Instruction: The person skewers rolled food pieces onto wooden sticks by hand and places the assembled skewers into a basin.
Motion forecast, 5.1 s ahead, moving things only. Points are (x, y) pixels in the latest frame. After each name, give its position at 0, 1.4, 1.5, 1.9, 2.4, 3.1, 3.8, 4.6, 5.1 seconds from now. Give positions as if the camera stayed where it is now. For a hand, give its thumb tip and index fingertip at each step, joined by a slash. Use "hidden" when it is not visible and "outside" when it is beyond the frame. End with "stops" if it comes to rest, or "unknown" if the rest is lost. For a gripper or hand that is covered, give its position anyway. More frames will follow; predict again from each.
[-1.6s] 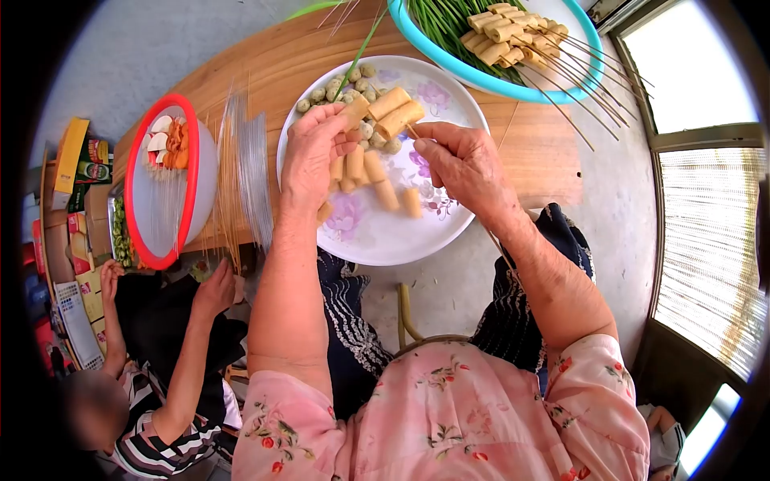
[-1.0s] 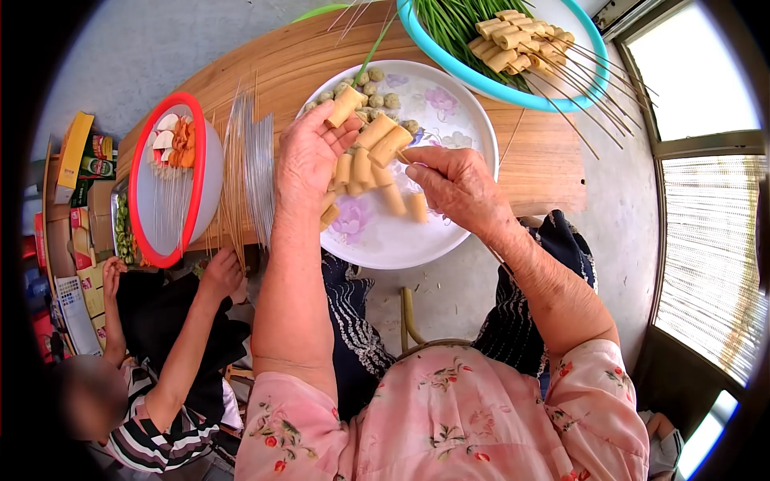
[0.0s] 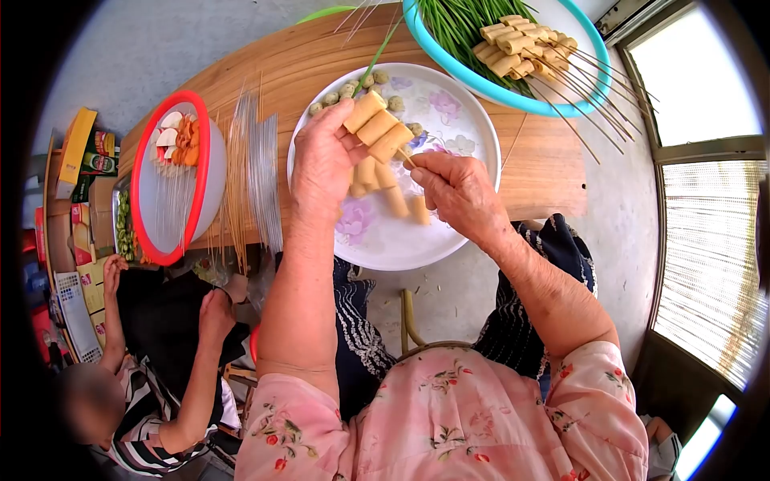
wooden skewer with food rolls: (391, 142) (433, 119) (435, 117) (411, 151) (407, 153) (402, 140) (460, 50) (482, 60) (481, 63)
pale yellow food roll: (363, 111) (413, 84) (414, 83) (381, 122) (377, 127) (374, 115) (435, 26) (466, 48) (463, 51)
pale yellow food roll: (419, 209) (430, 204) (421, 168) (349, 103) (353, 109) (363, 102) (427, 15) (459, 44) (455, 46)
left hand: (346, 104)/(360, 100) (410, 197)/(425, 194) (412, 177)/(419, 168) (335, 106)/(343, 105) (340, 106)/(354, 102) (361, 108)/(368, 103) (343, 95)/(352, 93) (329, 102)/(337, 101) (292, 111)/(299, 106)
right hand: (416, 172)/(414, 169) (446, 138)/(443, 145) (449, 136)/(444, 144) (426, 168)/(427, 170) (422, 170)/(425, 174) (435, 170)/(433, 161) (526, 117)/(522, 103) (538, 101)/(530, 101) (534, 104)/(529, 97)

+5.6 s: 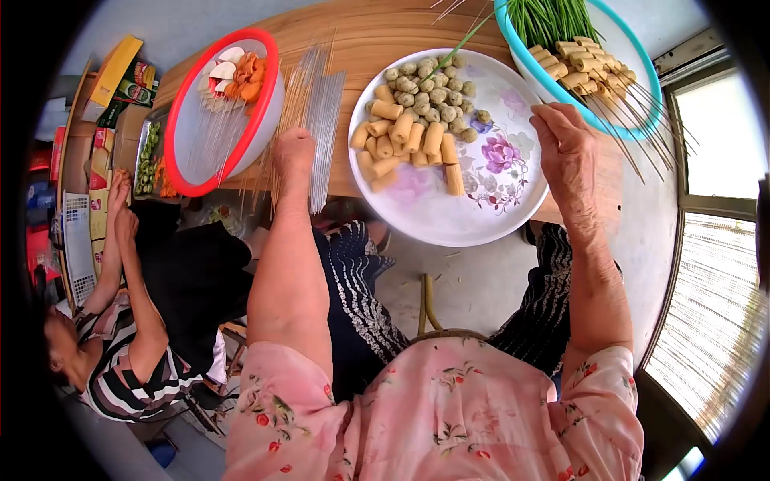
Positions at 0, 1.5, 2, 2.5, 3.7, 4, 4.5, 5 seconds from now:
thin wooden skewer: hidden hidden hidden (457, 66) (528, 125) (520, 150) (517, 157) (525, 148)
pale yellow food roll: (455, 179) (455, 179) (455, 179) (455, 179) (451, 93) (424, 81) (441, 88) (489, 113)
left hand: (308, 138)/(303, 136) (317, 144)/(307, 147) (311, 145)/(305, 147) (405, 126)/(401, 128) (441, 89)/(445, 91) (413, 77)/(422, 78) (433, 85)/(439, 83) (429, 104)/(427, 102)
right hand: (538, 120)/(539, 111) (493, 135)/(491, 126) (493, 139)/(490, 128) (499, 121)/(492, 115) (534, 136)/(527, 116) (521, 153)/(509, 134) (510, 151)/(502, 129) (514, 141)/(506, 123)

